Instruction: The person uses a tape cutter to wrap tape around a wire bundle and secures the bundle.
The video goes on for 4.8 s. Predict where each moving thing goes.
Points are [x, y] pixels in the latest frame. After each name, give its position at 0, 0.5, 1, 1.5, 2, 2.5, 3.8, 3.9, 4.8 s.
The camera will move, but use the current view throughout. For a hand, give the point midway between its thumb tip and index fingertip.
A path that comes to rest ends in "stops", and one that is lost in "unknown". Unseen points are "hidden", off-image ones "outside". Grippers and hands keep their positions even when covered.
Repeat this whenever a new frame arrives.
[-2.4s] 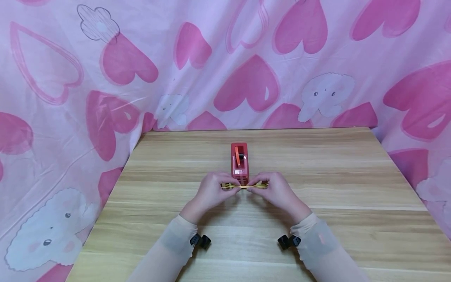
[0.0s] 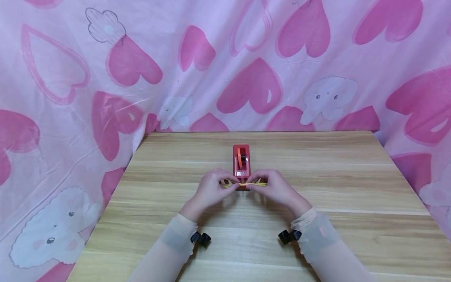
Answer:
left hand: [240, 185] [240, 186] [240, 187] [239, 178] [241, 178] [244, 177] [243, 176] [243, 176] [243, 182]

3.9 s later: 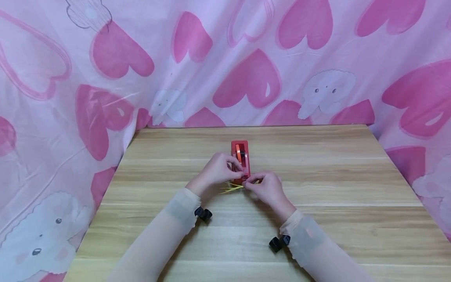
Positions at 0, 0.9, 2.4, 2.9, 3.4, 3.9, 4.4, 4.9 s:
left hand: [244, 175] [246, 181] [247, 184] stops

